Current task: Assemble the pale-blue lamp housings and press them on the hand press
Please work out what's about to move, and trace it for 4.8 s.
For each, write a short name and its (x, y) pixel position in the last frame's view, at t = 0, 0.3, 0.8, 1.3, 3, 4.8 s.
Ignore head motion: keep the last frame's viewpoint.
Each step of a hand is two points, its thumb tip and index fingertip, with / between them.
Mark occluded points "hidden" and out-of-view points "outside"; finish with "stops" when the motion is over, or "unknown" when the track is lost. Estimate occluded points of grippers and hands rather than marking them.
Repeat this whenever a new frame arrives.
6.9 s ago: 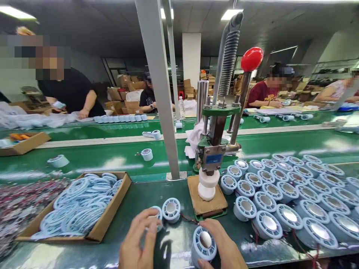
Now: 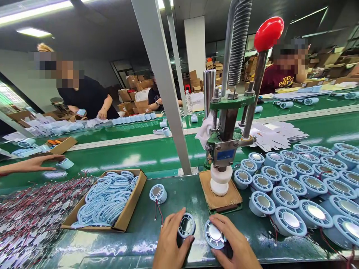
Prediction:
pale-blue lamp housing: (215, 234) (206, 232) (207, 231) (206, 231) (216, 186) hidden
pale-blue lamp housing: (158, 194) (158, 194) (158, 194) (158, 194) (158, 194) (180, 194)
left hand: (188, 237)/(186, 210) (203, 246)/(201, 208) (203, 247)/(203, 212) (208, 243)/(202, 214) (219, 190)/(215, 174) (181, 203)/(176, 183)
right hand: (219, 244)/(208, 220) (212, 240)/(209, 214) (205, 234)/(211, 213) (209, 239)/(203, 215) (272, 52)/(267, 23) unknown

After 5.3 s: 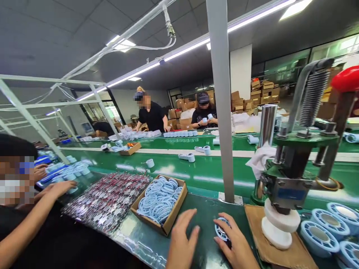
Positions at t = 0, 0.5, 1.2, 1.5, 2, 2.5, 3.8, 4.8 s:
pale-blue lamp housing: (223, 229) (222, 228) outside outside outside (249, 268) (274, 216) (275, 217)
left hand: (194, 226)/(195, 209) (172, 187)/(168, 188) (202, 241)/(212, 234) (218, 253)/(213, 226) outside/(241, 239) outside/(238, 238) (285, 223)/(279, 202) (283, 229)/(274, 202)
right hand: (218, 235)/(213, 223) (220, 239)/(212, 224) outside/(238, 267) outside/(250, 264) outside/(251, 249) outside/(253, 248) outside/(328, 68) unknown

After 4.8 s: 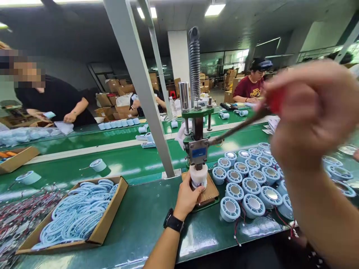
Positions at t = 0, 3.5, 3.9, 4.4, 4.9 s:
pale-blue lamp housing: hidden (171, 201) (175, 223) (189, 227) (189, 229)
pale-blue plastic ring cover: hidden hidden (150, 226) (170, 232) (171, 235)
left hand: (203, 187)/(198, 171) (114, 194)/(108, 198) (140, 227)/(144, 226) (173, 238)/(172, 219) (173, 242)/(172, 220)
right hand: (271, 59)/(241, 70) (175, 214)/(171, 195) (176, 232)/(167, 223) (195, 238)/(186, 216) (195, 240)/(189, 218)

